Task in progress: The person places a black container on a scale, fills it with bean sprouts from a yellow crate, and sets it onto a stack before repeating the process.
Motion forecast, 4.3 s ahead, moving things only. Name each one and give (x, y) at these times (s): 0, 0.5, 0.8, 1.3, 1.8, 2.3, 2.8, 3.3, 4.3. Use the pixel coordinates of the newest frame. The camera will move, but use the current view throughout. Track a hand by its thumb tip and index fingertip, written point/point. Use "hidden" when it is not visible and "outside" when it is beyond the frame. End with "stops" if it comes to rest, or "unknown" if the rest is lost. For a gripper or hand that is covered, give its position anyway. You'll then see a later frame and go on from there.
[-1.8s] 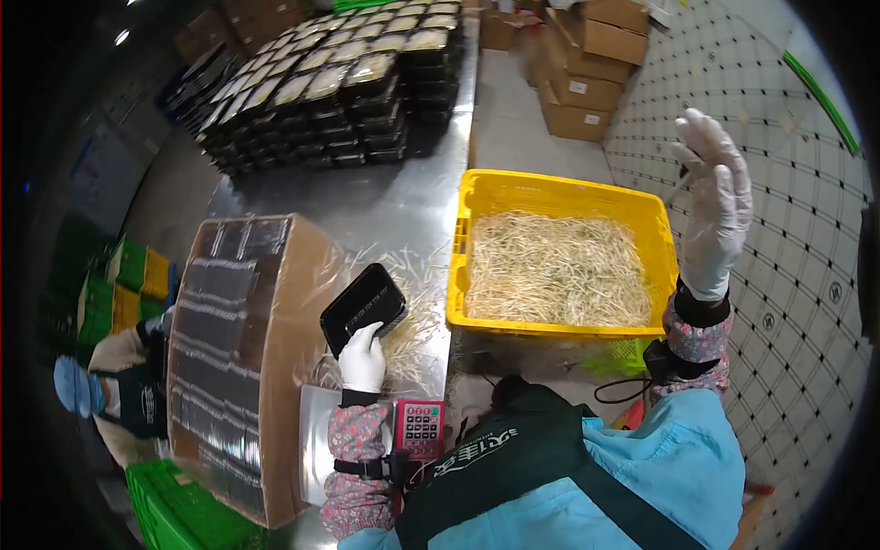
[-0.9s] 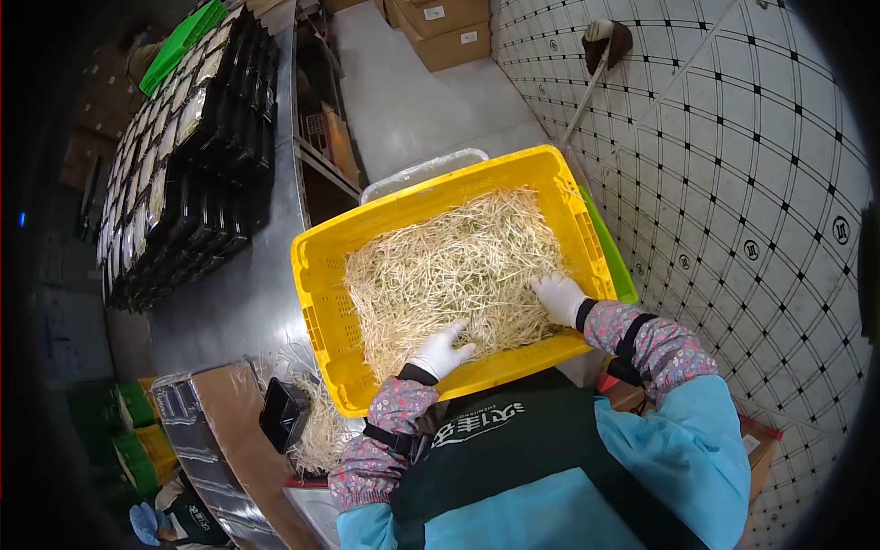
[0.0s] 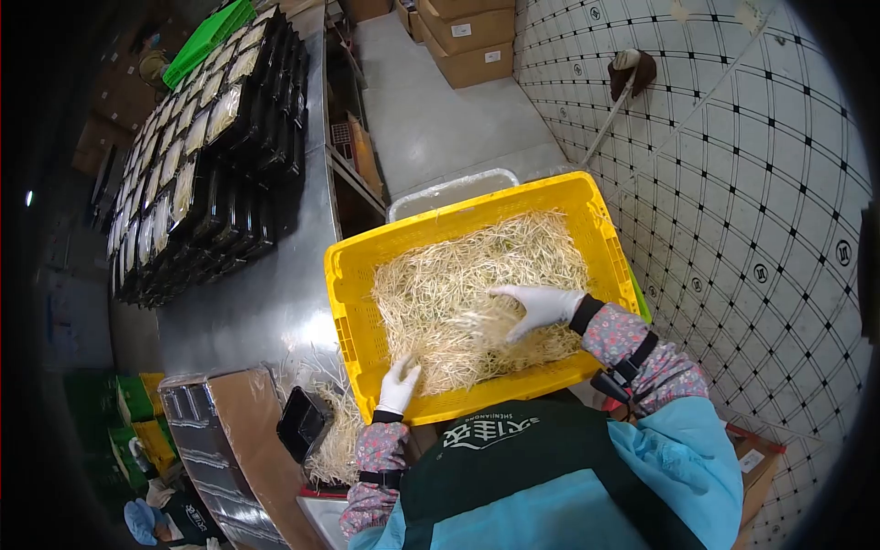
left hand: (418, 370)/(409, 353) (408, 377)/(398, 363) (409, 370)/(404, 358) (412, 367)/(402, 357) (423, 354)/(412, 363) (436, 329)/(439, 323) (423, 331)/(419, 330) (410, 323)/(398, 329) (410, 276)/(390, 269)
right hand: (516, 326)/(503, 283) (529, 254)/(546, 219) (556, 250)/(554, 213) (515, 275)/(504, 228) (479, 287)/(494, 251) (453, 327)/(455, 298) (488, 294)/(486, 268) (494, 278)/(502, 261) (421, 266)/(430, 248)

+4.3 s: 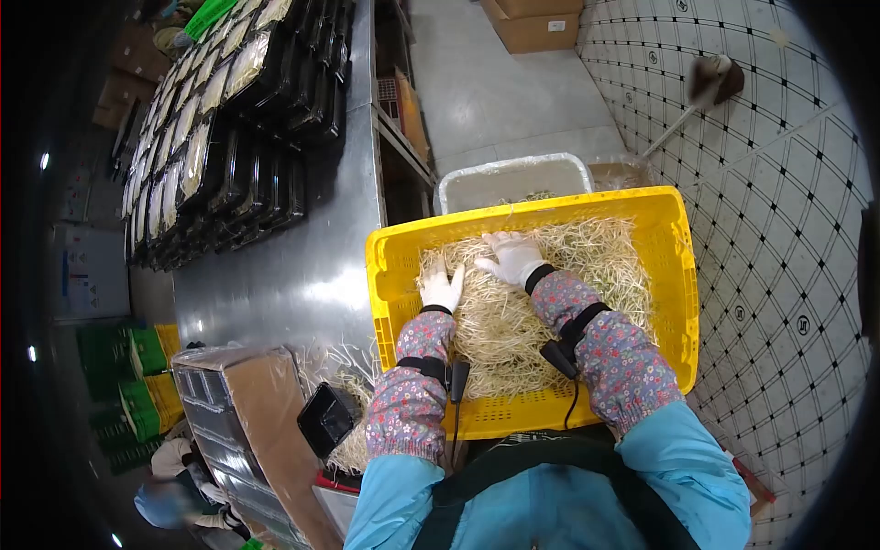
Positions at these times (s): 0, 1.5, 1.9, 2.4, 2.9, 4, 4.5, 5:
black plastic tray: (329, 419) (329, 419) (329, 419) (329, 419) (329, 419) (328, 402) (310, 482) (348, 515)
bunch of bean sprouts: hidden (534, 314) (546, 289) (565, 283) (524, 312) (517, 314) (386, 436) (341, 549)
left hand: (463, 269)/(439, 257) (501, 380)/(512, 329) (520, 326)/(530, 254) (511, 337)/(533, 305) (494, 339)/(482, 328) (322, 433)/(329, 433) (319, 504)/(285, 514) (349, 537)/(335, 536)
right hand: (479, 263)/(490, 241) (562, 345)/(572, 277) (567, 308)/(563, 258) (595, 274)/(594, 260) (531, 290)/(550, 250) (545, 334)/(532, 269) (421, 429)/(398, 409) (350, 537)/(329, 538)

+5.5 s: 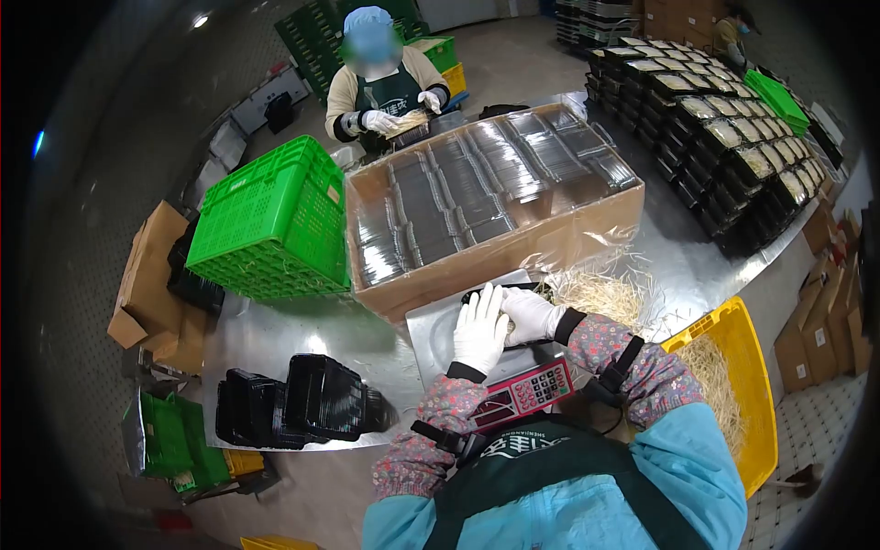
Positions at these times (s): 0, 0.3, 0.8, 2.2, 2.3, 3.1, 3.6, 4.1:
left hand: (504, 318)/(495, 289) (496, 318)/(490, 294) (491, 319)/(486, 294) (458, 330)/(435, 304) (462, 320)/(443, 294) (521, 318)/(510, 288) (509, 321)/(481, 284) (414, 309)/(409, 291)
right hand: (500, 340)/(489, 301) (543, 316)/(530, 283) (576, 277)/(577, 272) (558, 268)/(556, 263) (526, 288)/(523, 279) (546, 302)/(547, 297) (603, 273)/(607, 274) (578, 263)/(579, 259)

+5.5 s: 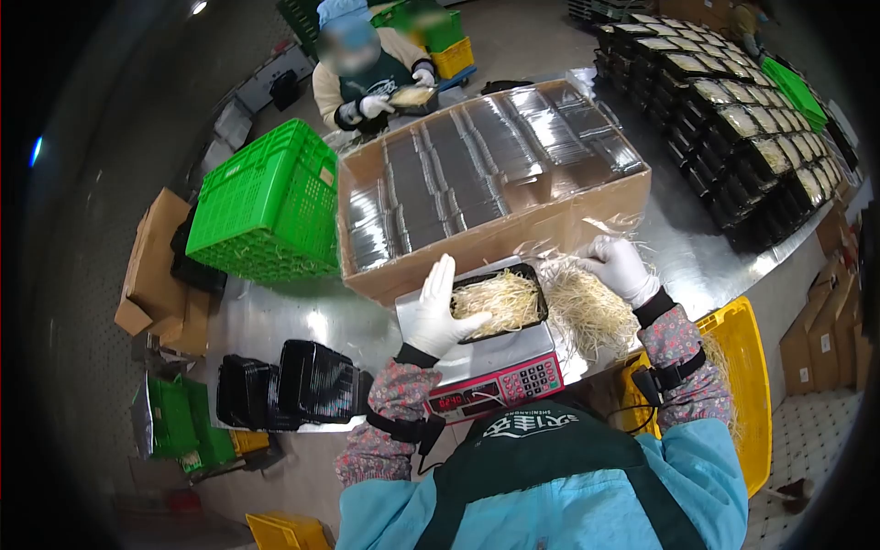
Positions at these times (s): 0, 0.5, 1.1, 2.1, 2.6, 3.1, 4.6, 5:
black plastic tray: (495, 304) (494, 301) (495, 300) (492, 302) (486, 301) (487, 301) (516, 311) (730, 250)
clear plastic lid: hidden hidden hidden (496, 302) (486, 297) (487, 298) (516, 309) (730, 248)
bunch of bean sprouts: (495, 302) (505, 299) (508, 298) (492, 304) (486, 301) (487, 301) (518, 311) (731, 249)
left hand: (482, 316)/(444, 262) (509, 322)/(484, 272) (517, 319)/(493, 274) (452, 334)/(440, 312) (438, 289)/(431, 288) (442, 303)/(439, 296) (491, 325)/(498, 337) (524, 298)/(531, 305)
right hand: (584, 264)/(587, 259) (531, 278)/(530, 248) (518, 218)/(520, 200) (549, 295)/(545, 258) (513, 264)/(514, 248) (500, 258)/(508, 261) (540, 292)/(538, 288) (739, 263)/(736, 264)

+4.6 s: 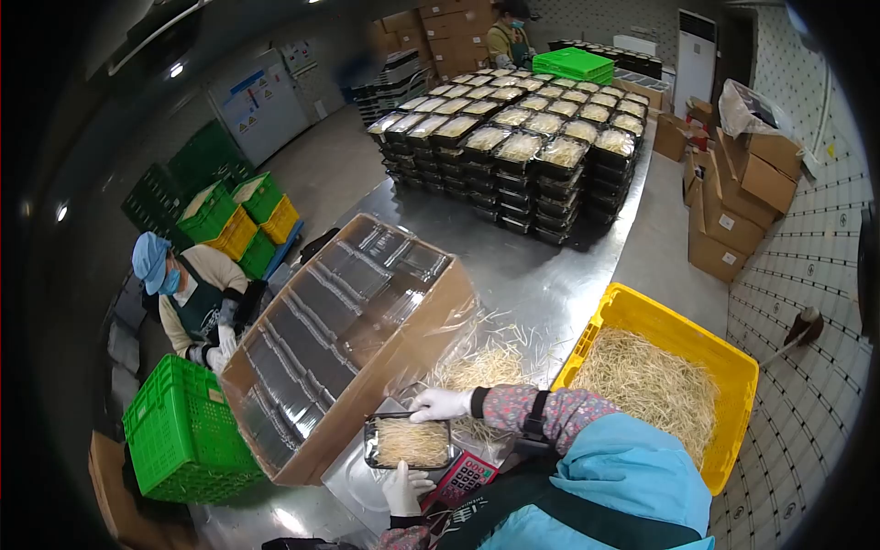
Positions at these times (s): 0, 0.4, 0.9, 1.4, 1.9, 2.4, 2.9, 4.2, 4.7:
black plastic tray: (410, 441) (572, 258) (590, 233) stops
black plastic tray: hidden hidden hidden outside outside (477, 355) (481, 361) stops
clear plastic lid: (410, 440) (572, 256) (590, 231) stops
bunch of bean sprouts: (411, 441) (573, 257) (590, 232) stops
left hand: (397, 463)/(412, 467) (405, 431)/(416, 431) (403, 428)/(407, 427) outside outside (463, 395)/(470, 384) (605, 395)/(608, 360) (587, 429)/(601, 411) (591, 420)/(600, 402)
right hand: (414, 420)/(415, 415) (585, 264)/(584, 265) (583, 254)/(598, 233) (532, 275)/(536, 248) (456, 340)/(456, 310) (651, 320)/(664, 298) (726, 420)/(741, 404) (628, 436)/(621, 413) (615, 418)/(610, 405)

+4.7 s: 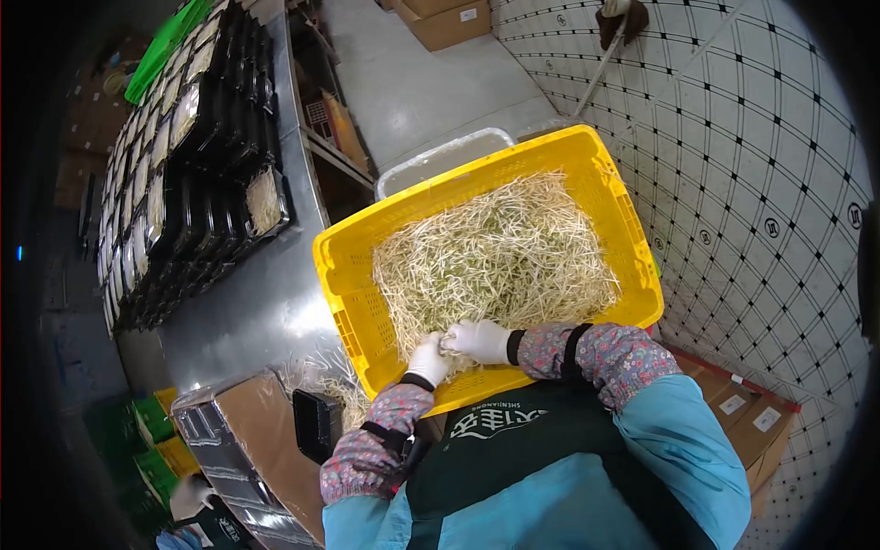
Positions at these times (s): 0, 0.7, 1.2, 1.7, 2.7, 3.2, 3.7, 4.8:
left hand: (449, 357)/(439, 330) (465, 306)/(444, 278) (525, 333)/(536, 296) (448, 318)/(440, 297) (521, 267)/(504, 267) (442, 307)/(429, 307) (444, 266)/(442, 269) (486, 291)/(512, 276)
right hand: (463, 348)/(443, 344) (550, 312)/(526, 298) (569, 304)/(539, 278) (519, 295)/(500, 265) (517, 197)/(534, 197) (516, 202)/(534, 200) (513, 198)/(531, 199) (511, 298)/(523, 258)

